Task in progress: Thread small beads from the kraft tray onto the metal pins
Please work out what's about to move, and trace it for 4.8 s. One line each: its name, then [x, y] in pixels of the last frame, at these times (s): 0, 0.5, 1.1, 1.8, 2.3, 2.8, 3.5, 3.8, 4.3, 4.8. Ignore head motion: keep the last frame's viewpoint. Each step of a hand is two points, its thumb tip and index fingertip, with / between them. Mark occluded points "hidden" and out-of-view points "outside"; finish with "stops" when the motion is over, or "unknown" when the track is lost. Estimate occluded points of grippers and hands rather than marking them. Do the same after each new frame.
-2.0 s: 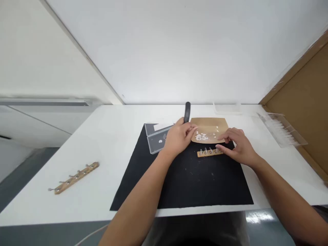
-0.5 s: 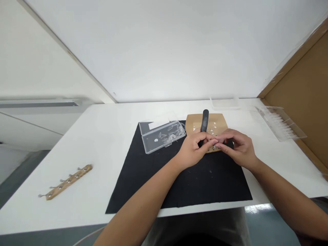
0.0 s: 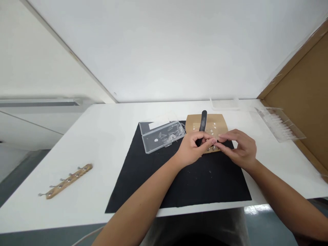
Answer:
black curved nail file: [203, 125] [204, 127] [206, 129] [206, 130] [206, 129] [205, 128] [184, 115] [169, 114] [174, 112] [209, 123]
small clear nail tip: [216, 141] [215, 142] [217, 142] [218, 142] [218, 141] [217, 139] [220, 132] stops
left hand: [217, 140]/[215, 144] [217, 142]/[215, 145] [219, 144]/[217, 147] [221, 147]/[219, 144] [217, 142]/[218, 144] [218, 142]/[218, 142] [189, 127]/[188, 129] [173, 126]/[173, 130] [180, 123]/[180, 117] [196, 133]/[204, 124]
right hand: [217, 144]/[219, 136] [216, 146]/[215, 134] [217, 148]/[217, 138] [218, 149]/[219, 140] [218, 148]/[218, 136] [218, 144]/[215, 135] [222, 133]/[220, 133] stops

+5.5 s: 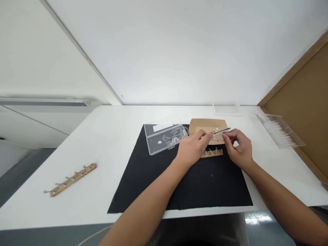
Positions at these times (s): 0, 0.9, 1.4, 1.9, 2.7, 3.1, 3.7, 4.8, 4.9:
small clear nail tip: [223, 134] [224, 132] [218, 132] [220, 129] [215, 132] [216, 129] [217, 130] [220, 131] [220, 131]
right hand: [224, 136]/[224, 137] [224, 134]/[224, 135] [219, 133]/[220, 138] [219, 131]/[221, 136] [215, 133]/[218, 137] [217, 131]/[219, 135] [217, 130]/[220, 136] [220, 133]/[222, 135] [220, 133]/[223, 135]

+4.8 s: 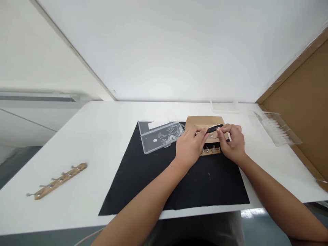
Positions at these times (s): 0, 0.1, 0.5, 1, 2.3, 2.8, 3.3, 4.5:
black curved nail file: [212, 129] [212, 129] [213, 129] [212, 127] [212, 127] [212, 128] [211, 128] [160, 143]
small clear nail tip: [218, 129] [217, 129] [219, 127] [216, 127] [214, 128] [212, 129] [215, 127] [210, 136]
left hand: [207, 134]/[206, 128] [207, 133]/[206, 128] [209, 133]/[208, 131] [208, 132]/[209, 130] [207, 132]/[208, 131] [207, 132]/[209, 131] [206, 132]/[206, 129] [190, 126]/[190, 127]
right hand: [218, 131]/[220, 133] [218, 131]/[220, 133] [218, 128]/[220, 131] [216, 128]/[218, 131] [214, 128]/[216, 132] [213, 129]/[215, 134] [216, 127]/[219, 131] [211, 135]/[217, 140]

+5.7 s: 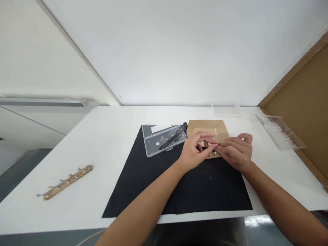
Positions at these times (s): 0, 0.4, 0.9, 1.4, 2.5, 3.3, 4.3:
left hand: [216, 146]/[213, 136] [217, 146]/[209, 133] [217, 146]/[212, 136] [218, 148]/[208, 148] [215, 155]/[209, 157] [215, 154]/[210, 155] [215, 156]/[211, 156]
right hand: [216, 145]/[223, 152] [215, 146]/[223, 152] [212, 146]/[217, 138] [213, 150]/[215, 145] [221, 160]/[222, 154] stops

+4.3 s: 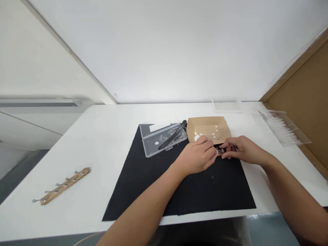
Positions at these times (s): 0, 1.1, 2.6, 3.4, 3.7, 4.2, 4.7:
right hand: [222, 156]/[222, 151] [221, 157]/[223, 151] [224, 154]/[226, 155] [224, 153]/[230, 156] [224, 154]/[230, 156] [224, 154]/[230, 156] [227, 152]/[226, 150]

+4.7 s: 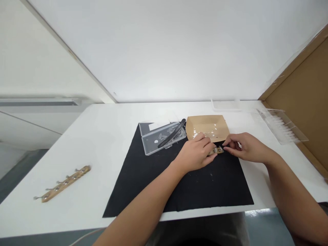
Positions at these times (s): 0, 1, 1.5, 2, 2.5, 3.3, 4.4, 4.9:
left hand: [217, 154]/[212, 149] [214, 152]/[209, 151] [214, 152]/[210, 151] [214, 155]/[207, 148] [214, 153]/[209, 149] [211, 154]/[205, 147] [197, 131]/[196, 133] [192, 128]/[194, 127]
right hand: [225, 150]/[225, 149] [224, 153]/[220, 147] [216, 153]/[217, 146] [217, 153]/[215, 146] [218, 154]/[213, 147] [218, 154]/[214, 146] [218, 153]/[214, 146] [223, 156]/[221, 147]

